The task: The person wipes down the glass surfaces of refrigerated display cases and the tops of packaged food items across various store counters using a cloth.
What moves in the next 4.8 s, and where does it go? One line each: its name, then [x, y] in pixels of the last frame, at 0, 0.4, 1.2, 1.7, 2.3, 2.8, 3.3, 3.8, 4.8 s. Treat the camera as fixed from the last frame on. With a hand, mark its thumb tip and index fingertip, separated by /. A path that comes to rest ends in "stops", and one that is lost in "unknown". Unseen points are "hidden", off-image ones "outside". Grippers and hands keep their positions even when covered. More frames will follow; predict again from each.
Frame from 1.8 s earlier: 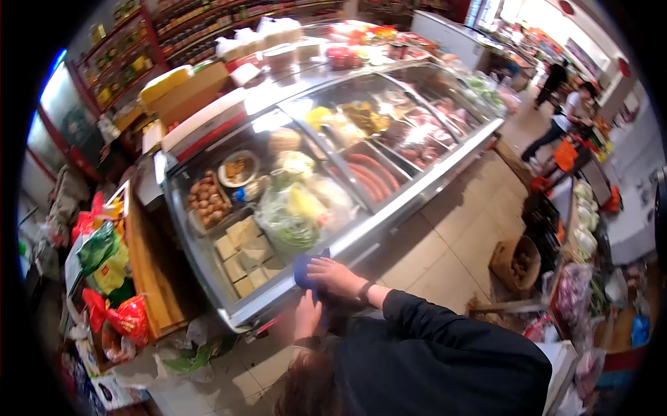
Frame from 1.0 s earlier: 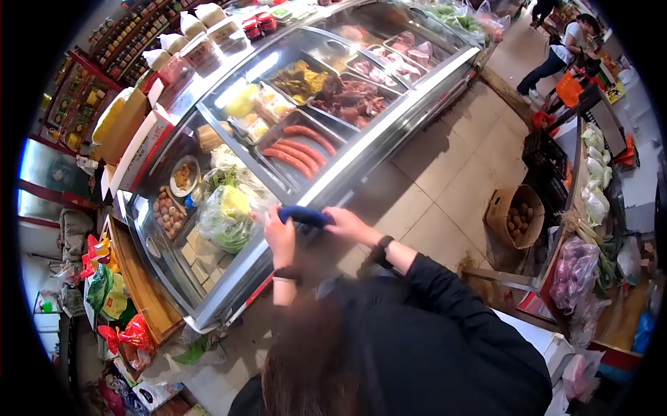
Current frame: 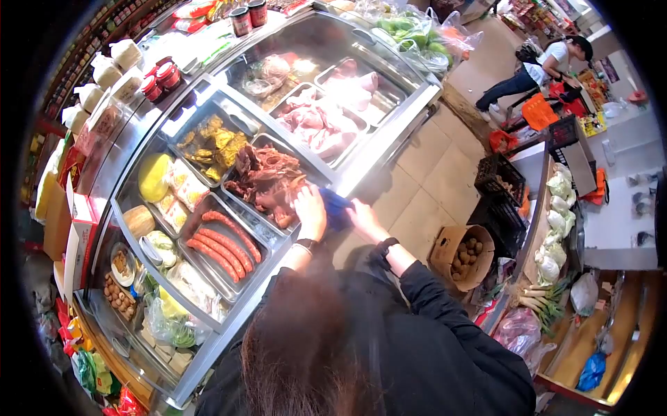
blue cleaning cloth: [335, 207] [354, 183] [342, 114] [323, 117] [363, 133] [344, 71] [359, 108] [344, 90] [372, 55]
left hand: [314, 199]/[313, 188] [337, 182]/[335, 169] [355, 135]/[347, 127] [341, 149]/[334, 144] [356, 155]/[352, 142] [342, 104]/[344, 93] [360, 127]/[348, 110] [347, 114]/[328, 95] [372, 77]/[360, 54]
right hand: [347, 208]/[352, 205] [366, 182]/[368, 179] [331, 105]/[323, 95] [316, 110]/[298, 104] [373, 113]/[367, 112] [377, 66]/[371, 62] [375, 116]/[366, 98] [359, 104]/[350, 80] [386, 70]/[380, 49]

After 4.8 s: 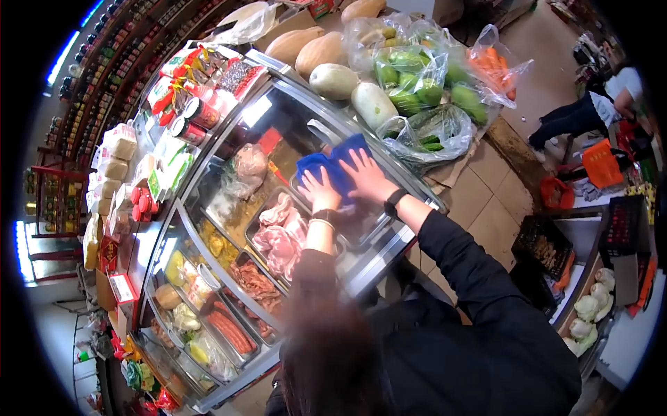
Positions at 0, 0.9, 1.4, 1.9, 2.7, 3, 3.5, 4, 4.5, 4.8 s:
blue cleaning cloth: [335, 168] [334, 226] [316, 314] [398, 241] [344, 307] [316, 333] [289, 364] [248, 393] [231, 402] [221, 410]
left hand: [339, 198]/[320, 166] [337, 248]/[325, 229] [328, 334]/[317, 333] [418, 265]/[405, 256] [374, 320]/[361, 322] [346, 345]/[335, 346] [312, 371]/[305, 373] [267, 402]/[262, 402] [247, 410]/[243, 409] outside
right hand: [351, 196]/[340, 161] [353, 243]/[342, 223] [330, 319]/[317, 314] [419, 241]/[403, 241] [357, 300]/[334, 309] [328, 325]/[306, 336] [292, 355]/[277, 365] [250, 386]/[239, 391] [233, 397]/[223, 401] [227, 406]/[215, 406]

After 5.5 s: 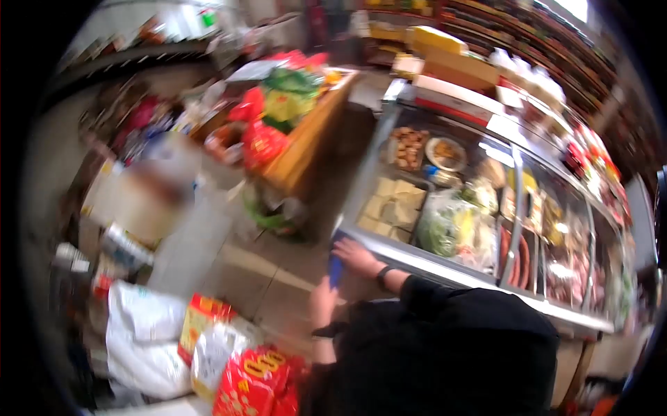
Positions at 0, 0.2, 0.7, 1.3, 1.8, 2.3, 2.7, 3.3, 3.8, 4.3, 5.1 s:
blue cleaning cloth: [337, 262] [334, 279] [389, 302] [439, 258] [453, 245] [499, 252] [511, 270] [569, 287] [599, 301] [600, 299] [596, 304]
left hand: [335, 288]/[328, 281] [330, 289]/[326, 280] [370, 300]/[375, 293] [417, 245]/[421, 233] [435, 234]/[442, 221] [488, 240]/[495, 230] [497, 255]/[499, 247] [563, 275]/[567, 269] [596, 292]/[600, 287] [596, 292]/[600, 286] [591, 300]/[595, 291]
right hand: [346, 262]/[333, 251] [349, 271]/[346, 266] [403, 315]/[409, 310] [448, 282]/[459, 268] [456, 272]/[458, 257] [498, 276]/[501, 269] [519, 293]/[526, 275] [571, 303]/[576, 292] [601, 308]/[603, 301] [603, 307]/[605, 300] [599, 313]/[601, 305]

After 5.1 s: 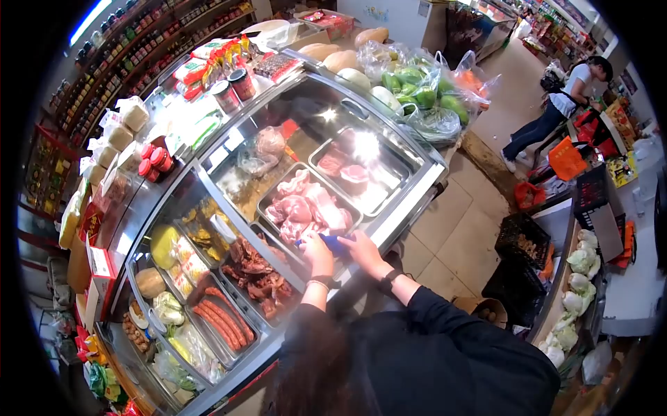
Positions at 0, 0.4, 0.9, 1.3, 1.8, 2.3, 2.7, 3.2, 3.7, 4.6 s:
blue cleaning cloth: [330, 244] [366, 164] [366, 122] [379, 146] [384, 195] [395, 177] [373, 132] [363, 125] [379, 137] [315, 185]
left hand: [321, 246]/[311, 233] [352, 165]/[347, 160] [356, 126]/[349, 122] [360, 148]/[360, 145] [376, 204]/[369, 200] [390, 187]/[380, 187] [369, 140]/[362, 141] [356, 126]/[345, 127] [370, 138]/[361, 136] [305, 189]/[291, 195]
right hand: [350, 246]/[339, 238] [384, 165]/[374, 155] [379, 123]/[373, 114] [389, 145]/[386, 137] [395, 188]/[393, 181] [410, 168]/[401, 160] [384, 129]/[381, 122] [370, 127]/[369, 116] [389, 137]/[387, 129] [335, 184]/[318, 166]

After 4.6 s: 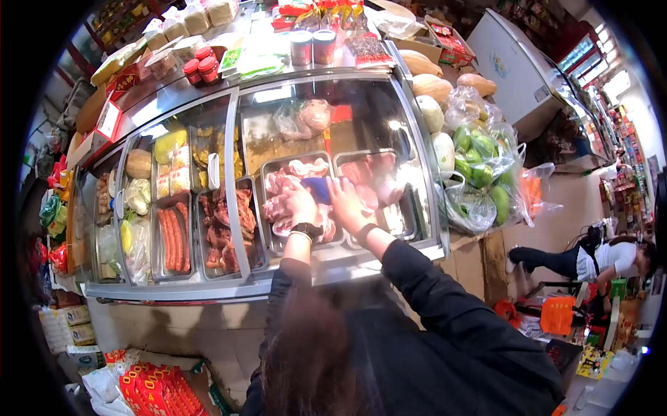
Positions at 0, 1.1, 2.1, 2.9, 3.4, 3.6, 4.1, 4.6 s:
blue cleaning cloth: [317, 190] [332, 252] [230, 316] [158, 316] [180, 321] [190, 322] [216, 257] [210, 194]
left hand: [307, 187]/[291, 183] [324, 258]/[316, 257] [236, 331]/[236, 334] [168, 329]/[169, 331] [173, 329]/[170, 324] [173, 320]/[170, 311] [210, 279]/[204, 258] [206, 215]/[204, 186]
right hand: [335, 202]/[330, 176] [347, 250]/[338, 236] [232, 297]/[213, 292] [151, 303]/[141, 297] [194, 325]/[189, 316] [214, 331]/[210, 321] [229, 280]/[225, 263] [212, 217]/[212, 197]

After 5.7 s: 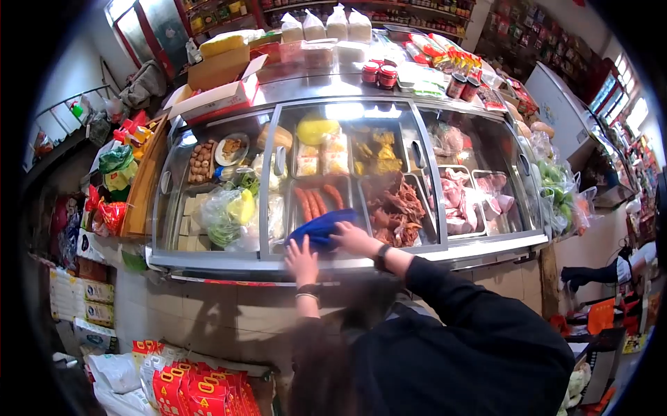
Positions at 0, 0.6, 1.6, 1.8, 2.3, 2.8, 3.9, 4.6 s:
blue cleaning cloth: [321, 230] [358, 254] [321, 275] [284, 279] [225, 277] [140, 297] [78, 299] [65, 276]
left hand: [316, 254]/[305, 235] [364, 281]/[356, 275] [323, 304]/[316, 296] [287, 305]/[281, 297] [226, 300]/[221, 293] [137, 304]/[137, 304] [79, 311]/[83, 311] [64, 279]/[66, 279]
right hand: [341, 250]/[329, 237] [366, 270]/[367, 262] [329, 270]/[326, 268] [290, 269]/[288, 269] [229, 268]/[227, 268] [148, 295]/[140, 294] [76, 298]/[79, 297] [63, 273]/[66, 276]

